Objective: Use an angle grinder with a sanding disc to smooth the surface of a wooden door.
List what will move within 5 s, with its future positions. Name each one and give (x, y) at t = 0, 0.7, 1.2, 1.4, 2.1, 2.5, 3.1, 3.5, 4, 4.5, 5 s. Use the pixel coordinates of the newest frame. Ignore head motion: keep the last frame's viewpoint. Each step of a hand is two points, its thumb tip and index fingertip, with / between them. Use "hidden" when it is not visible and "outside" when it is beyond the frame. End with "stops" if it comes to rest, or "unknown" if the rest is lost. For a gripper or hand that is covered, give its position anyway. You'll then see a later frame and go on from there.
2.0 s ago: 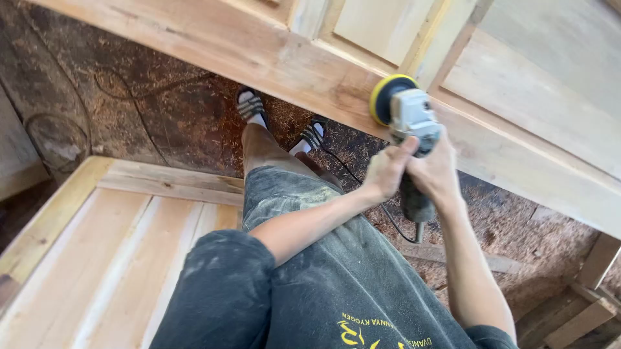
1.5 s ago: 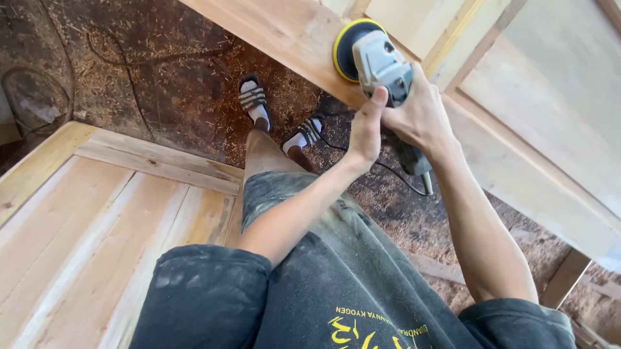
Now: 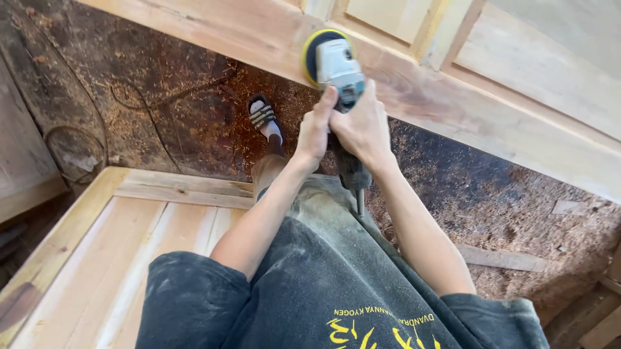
angle grinder with yellow sanding disc: (345, 99) (463, 149) (448, 139) (424, 134) (451, 128) (459, 119) (410, 114) (399, 126) (462, 145) (528, 173) (391, 146)
left hand: (337, 87)/(347, 109) (372, 122)/(372, 79) (375, 127)/(364, 87) (424, 150)/(406, 144) (477, 120)/(440, 133) (487, 104)/(447, 121) (418, 103)/(401, 123) (414, 117)/(395, 133) (495, 139)/(447, 152) (558, 170)/(511, 176) (396, 147)/(394, 150)
right hand: (319, 97)/(348, 94) (446, 136)/(462, 131) (423, 124)/(448, 123) (398, 121)/(427, 126) (436, 109)/(451, 117) (438, 95)/(460, 108) (377, 98)/(395, 105) (385, 113)/(404, 121) (450, 130)/(458, 141) (469, 136)/(479, 140) (381, 147)/(399, 144)

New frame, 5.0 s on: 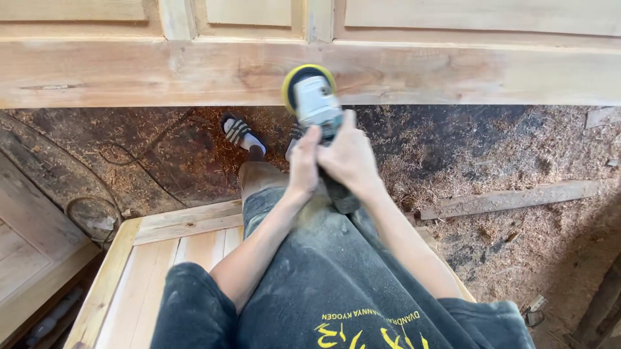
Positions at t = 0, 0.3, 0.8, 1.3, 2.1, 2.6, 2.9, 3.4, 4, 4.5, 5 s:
angle grinder with yellow sanding disc: (324, 128) (363, 117) (295, 101) (356, 93) (327, 23) (329, 37) (319, 46) outside (199, 18) (218, 33) (211, 28)
left hand: (325, 129)/(335, 130) (364, 116)/(367, 121) (286, 94)/(302, 100) (363, 85)/(364, 91) (316, 7)/(333, 33) (324, 23)/(340, 43) (316, 37)/(334, 56) outside (165, 17)/(229, 17) (192, 30)/(243, 30) (188, 25)/(243, 24)
right hand: (309, 134)/(333, 123) (341, 115)/(359, 110) (273, 110)/(307, 92) (315, 96)/(341, 85) (298, 27)/(318, 18) (294, 38)/(311, 32) (283, 44)/(298, 37) (205, 17)/outside (192, 47)/(200, 5) (202, 67)/(210, 22) (197, 66)/(203, 29)

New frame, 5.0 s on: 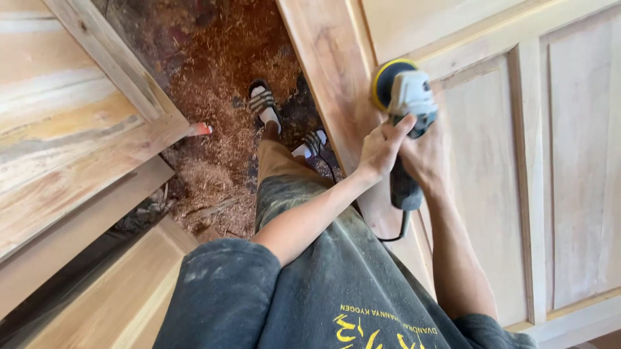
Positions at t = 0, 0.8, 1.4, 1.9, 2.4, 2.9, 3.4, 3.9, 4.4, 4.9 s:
angle grinder with yellow sanding disc: (410, 124) (357, 177) (415, 86) outside (399, 46) outside outside outside outside outside
left hand: (419, 118)/(405, 132) (361, 175)/(359, 173) (446, 76)/(417, 89) outside (445, 19)/(408, 59) outside outside outside outside outside
right hand: (378, 116)/(406, 109) (341, 187)/(368, 167) (398, 73)/(408, 80) outside outside/(400, 11) outside outside outside outside outside

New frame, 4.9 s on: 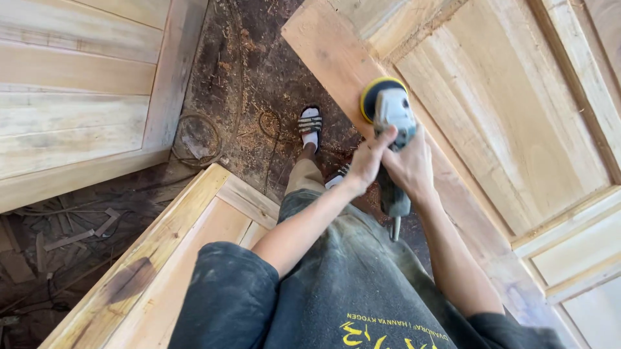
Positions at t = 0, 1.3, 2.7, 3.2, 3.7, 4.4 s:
angle grinder with yellow sanding disc: (395, 142) (417, 175) (437, 166) (403, 170) (415, 189) (394, 171)
left hand: (418, 132)/(404, 146) (441, 169)/(412, 181) (455, 156)/(437, 163) (413, 169)/(403, 177) (437, 186)/(414, 193) (401, 172)/(398, 174)
right hand: (370, 136)/(398, 129) (390, 155)/(411, 159) (413, 146)/(439, 160) (385, 161)/(406, 168) (395, 179)/(418, 184) (371, 174)/(403, 167)

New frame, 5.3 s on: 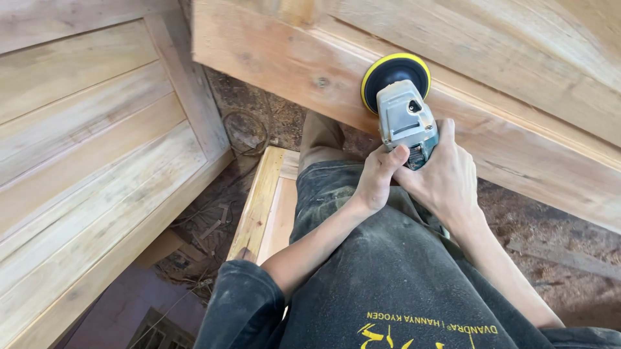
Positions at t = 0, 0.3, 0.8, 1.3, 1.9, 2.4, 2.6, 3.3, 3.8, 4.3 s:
angle grinder with yellow sanding disc: (413, 143) (352, 125) (303, 85) (311, 5) (347, 45) (341, 87) (369, 45) (379, 27) (422, 25) (414, 21)
left hand: (411, 145)/(416, 150) (345, 126)/(362, 131) (305, 77)/(326, 97) outside/(341, 30) (348, 23)/(365, 68) (346, 77)/(358, 105) (375, 30)/(386, 72) (380, 10)/(404, 42) outside/(445, 44) outside/(436, 25)
right hand: (393, 159)/(431, 135) (333, 139)/(369, 119) (274, 88)/(310, 76) (285, 9)/outside (320, 34)/(352, 27) (316, 87)/(353, 86) (340, 33)/(377, 35) (351, 40)/(391, 11) (385, 39)/(434, 10) (376, 37)/(419, 2)

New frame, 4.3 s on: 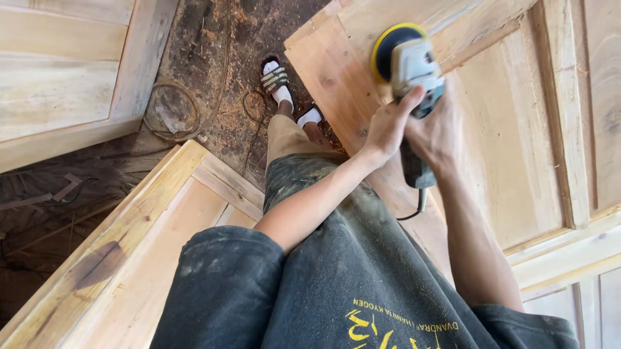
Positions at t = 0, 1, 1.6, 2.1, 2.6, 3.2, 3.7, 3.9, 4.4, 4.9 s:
angle grinder with yellow sanding disc: (418, 99) (402, 103) (368, 81) (376, 76) (374, 109) (352, 121) (341, 141) (368, 175) (412, 227) (376, 150)
left hand: (436, 84)/(424, 106) (421, 84)/(407, 107) (364, 77)/(373, 70) (391, 56)/(387, 83) (376, 101)/(388, 88) (373, 118)/(355, 135) (361, 138)/(342, 149) (383, 185)/(358, 187) (330, 84)/(333, 36) (316, 161)/(315, 135)
right hand: (388, 95)/(422, 85) (373, 103)/(405, 94) (339, 86)/(376, 70) (344, 78)/(383, 63) (346, 105)/(381, 97) (324, 115)/(358, 111) (317, 130)/(350, 134) (353, 168)/(374, 173) (406, 217)/(420, 214) (352, 136)/(381, 145)

